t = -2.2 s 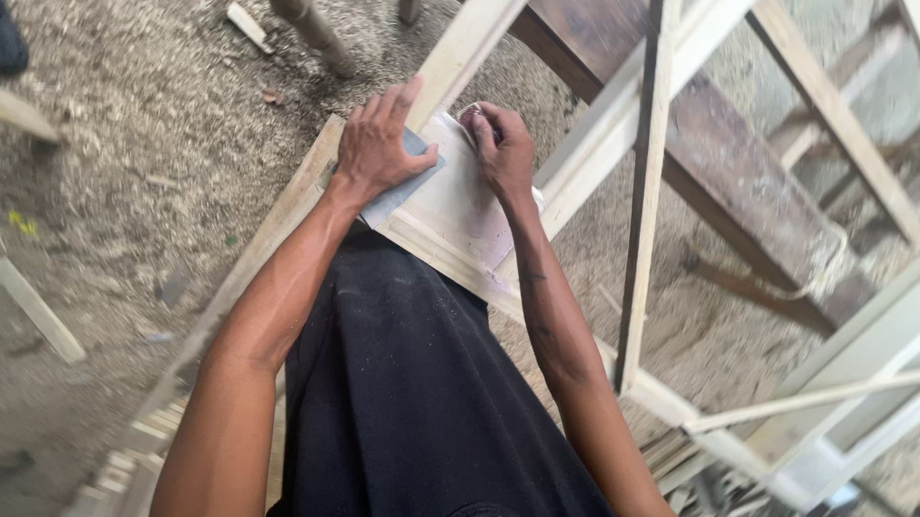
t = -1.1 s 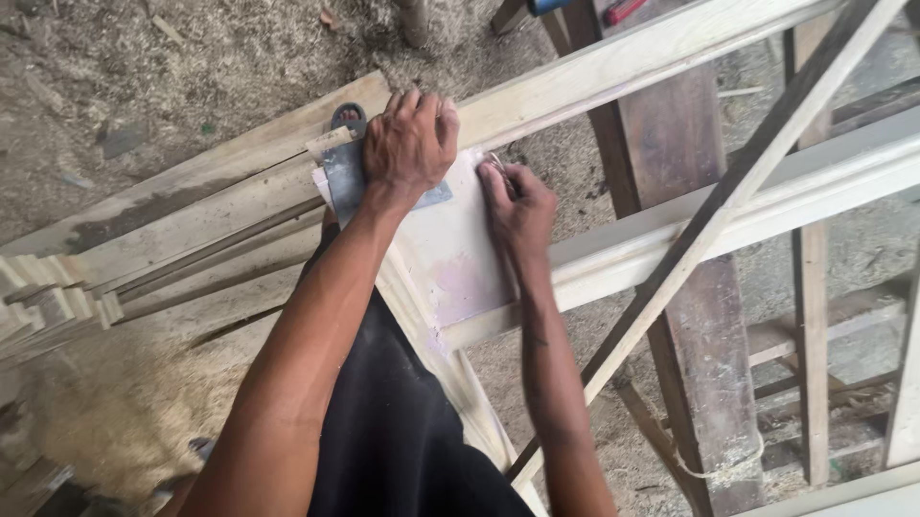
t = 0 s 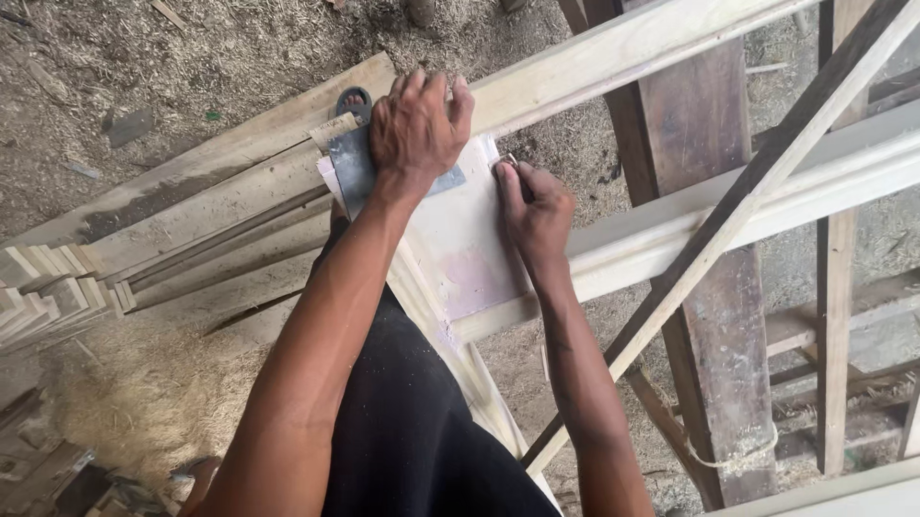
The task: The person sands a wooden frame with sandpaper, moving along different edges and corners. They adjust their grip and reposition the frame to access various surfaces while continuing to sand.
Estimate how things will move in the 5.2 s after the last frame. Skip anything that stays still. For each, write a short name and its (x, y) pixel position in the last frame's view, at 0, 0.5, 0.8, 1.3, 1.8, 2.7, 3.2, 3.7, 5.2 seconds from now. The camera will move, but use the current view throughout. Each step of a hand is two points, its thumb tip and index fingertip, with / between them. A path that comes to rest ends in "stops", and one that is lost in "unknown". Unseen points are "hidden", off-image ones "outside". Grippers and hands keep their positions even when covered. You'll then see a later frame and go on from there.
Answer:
folded red sandpaper: (507, 164) (505, 150) (512, 175) (505, 145) (498, 139) (593, 276) (579, 286) (572, 259) hidden
left hand: (458, 86)/(443, 107) (463, 84)/(446, 104) (456, 81)/(442, 103) (460, 75)/(442, 100) (457, 79)/(440, 104) (469, 83)/(445, 91) (457, 129)/(431, 79) (506, 238)/(511, 225) (517, 54)/(478, 76)
right hand: (503, 164)/(510, 165) (501, 153)/(505, 148) (507, 173)/(511, 175) (503, 153)/(508, 150) (495, 143)/(502, 151) (611, 270)/(600, 257) (584, 287)/(583, 269) (569, 265)/(585, 238) (504, 149)/(529, 142)

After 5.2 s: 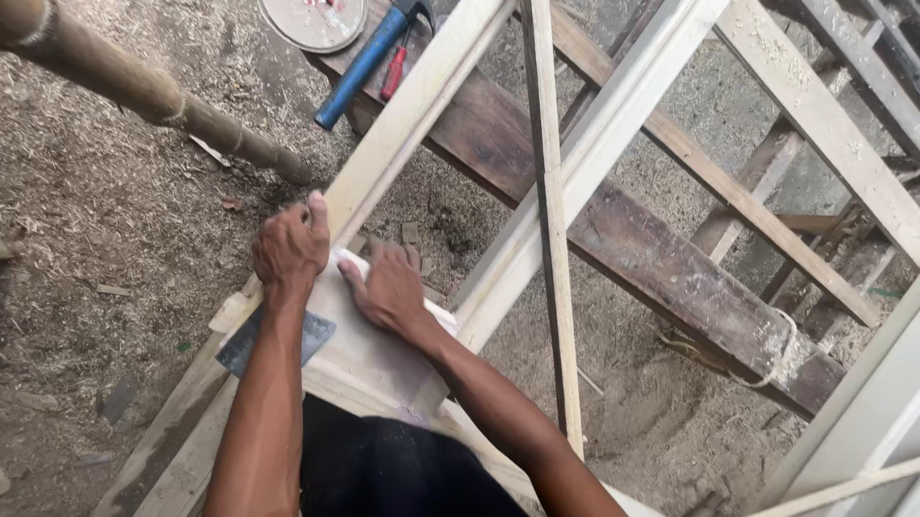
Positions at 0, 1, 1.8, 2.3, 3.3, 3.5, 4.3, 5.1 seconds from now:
folded red sandpaper: hidden hidden hidden hidden (366, 270) (349, 254) (359, 263) (338, 257)
right hand: (342, 258)/(373, 237) (337, 248)/(356, 261) (387, 268)/(393, 275) (395, 301)/(398, 274) (359, 271)/(368, 263) (344, 259)/(357, 255) (350, 271)/(369, 266) (339, 266)/(354, 264)

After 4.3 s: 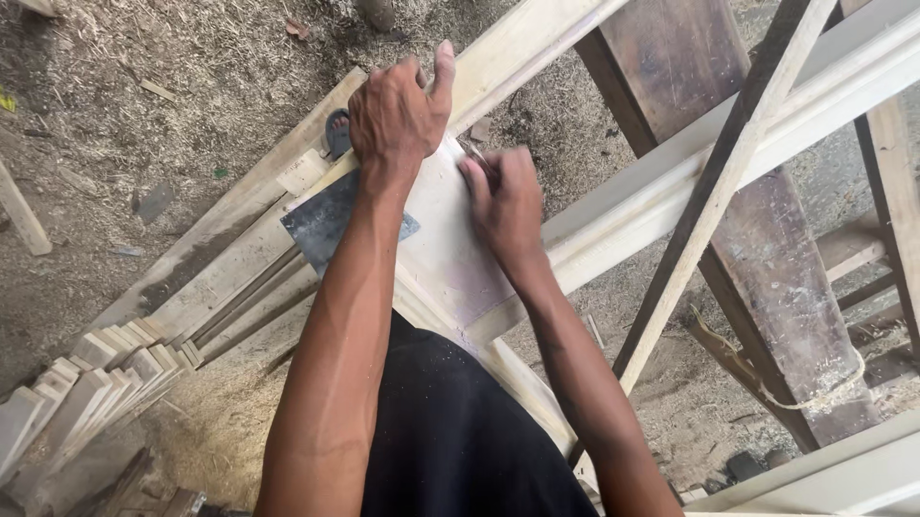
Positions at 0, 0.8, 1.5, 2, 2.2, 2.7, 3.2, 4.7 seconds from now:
folded red sandpaper: (476, 158) (457, 142) (479, 166) (462, 132) (478, 162) (472, 137) stops
left hand: (447, 45)/(424, 96) (449, 43)/(425, 97) (447, 44)/(422, 96) (445, 44)/(421, 93) (448, 44)/(421, 92) (446, 47)/(421, 94) (446, 40)/(418, 68) (448, 41)/(426, 92)
right hand: (463, 165)/(486, 166) (454, 154)/(473, 159) (465, 166)/(486, 173) (454, 142)/(471, 144) (459, 151)/(478, 157) (457, 139)/(470, 144) (455, 134)/(470, 141) (461, 137)/(471, 134)

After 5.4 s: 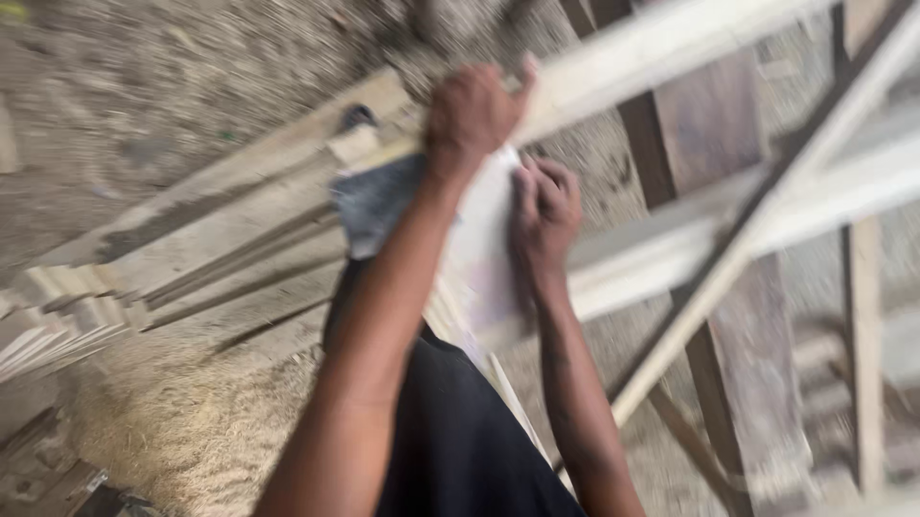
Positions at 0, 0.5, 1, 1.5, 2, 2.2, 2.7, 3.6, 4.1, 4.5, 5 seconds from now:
folded red sandpaper: (525, 162) (490, 189) (495, 188) (500, 187) (486, 150) (501, 182) (492, 159) (486, 159) (485, 159) (510, 196) (498, 203)
left hand: (530, 61)/(491, 89) (526, 60)/(491, 107) (519, 57)/(477, 90) (512, 52)/(477, 97) (509, 57)/(472, 100) (508, 55)/(473, 99) (509, 47)/(472, 91) (511, 50)/(471, 94) (505, 54)/(469, 98) (510, 52)/(472, 96) (513, 53)/(471, 93)
right hand: (524, 179)/(528, 163) (481, 203)/(497, 169) (475, 182)/(485, 145) (491, 198)/(505, 162) (481, 182)/(495, 146) (489, 200)/(504, 165) (482, 188)/(495, 151) (478, 190)/(486, 155) (479, 180)/(483, 146) (505, 212)/(513, 191) (492, 216)/(505, 189)

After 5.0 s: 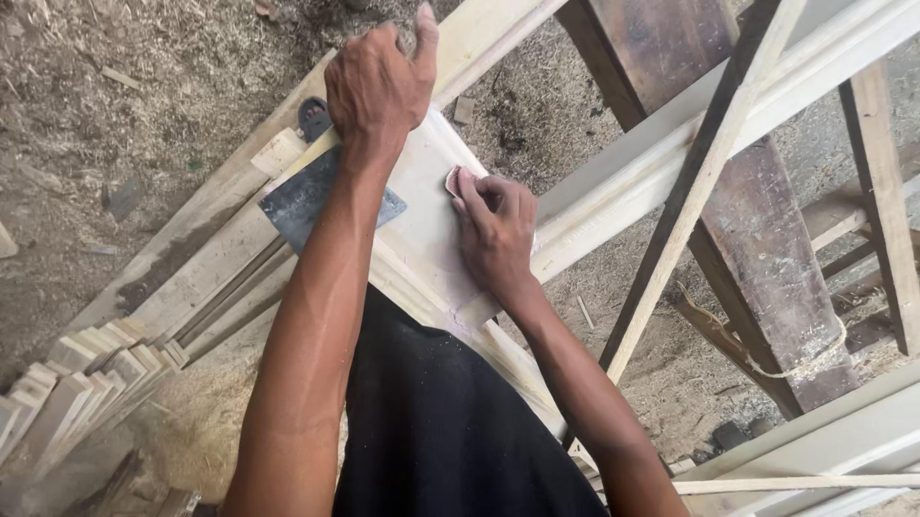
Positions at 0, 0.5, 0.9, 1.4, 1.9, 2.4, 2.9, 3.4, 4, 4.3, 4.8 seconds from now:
folded red sandpaper: (454, 182) (439, 161) (425, 147) (418, 152) (441, 167) (470, 209) (489, 216) (501, 222) (506, 230) (522, 225) (477, 312)
left hand: (425, 16)/(400, 72) (426, 24)/(403, 78) (427, 17)/(403, 71) (421, 27)/(399, 77) (429, 22)/(405, 77) (420, 20)/(398, 70) (423, 15)/(399, 68) (416, 19)/(398, 69) (423, 17)/(403, 61) (451, 34)/(420, 48) (441, 119)/(427, 64)
right hand: (454, 197)/(457, 166) (429, 182)/(437, 150) (424, 176)/(433, 133) (412, 188)/(433, 138) (428, 213)/(456, 159) (461, 239)/(480, 192) (466, 248)/(490, 198) (490, 260)/(508, 211) (511, 265)/(516, 226) (520, 256)/(522, 238) (473, 328)/(480, 318)

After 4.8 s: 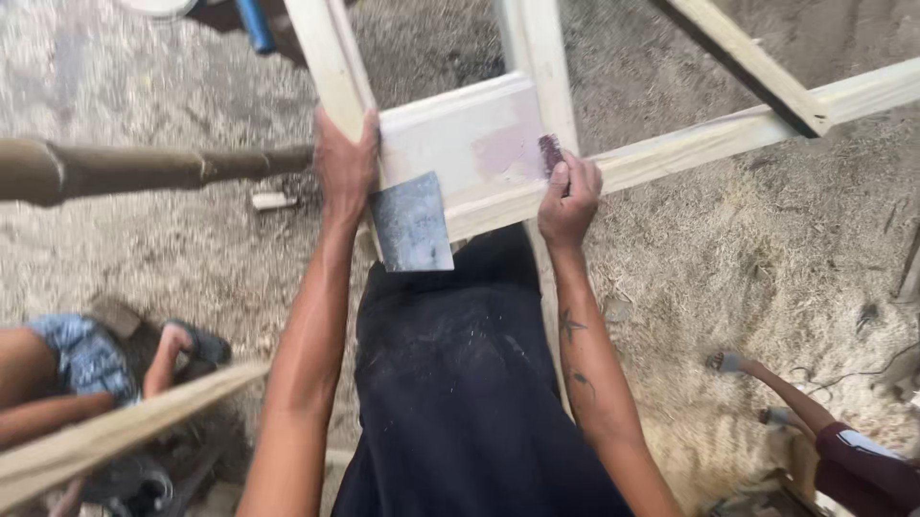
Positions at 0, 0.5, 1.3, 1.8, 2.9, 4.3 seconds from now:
folded red sandpaper: (551, 154) (538, 141) (553, 154) (551, 134) (522, 87) (515, 80)
left hand: (371, 109)/(333, 103) (364, 116)/(322, 105) (416, 159)/(426, 124) (490, 122)/(512, 63) (525, 23)/outside (527, 28)/outside
right hand: (561, 164)/(561, 154) (548, 150)/(549, 146) (561, 158)/(565, 152) (546, 150)/(562, 142) (530, 65)/(527, 89) (524, 67)/(519, 80)

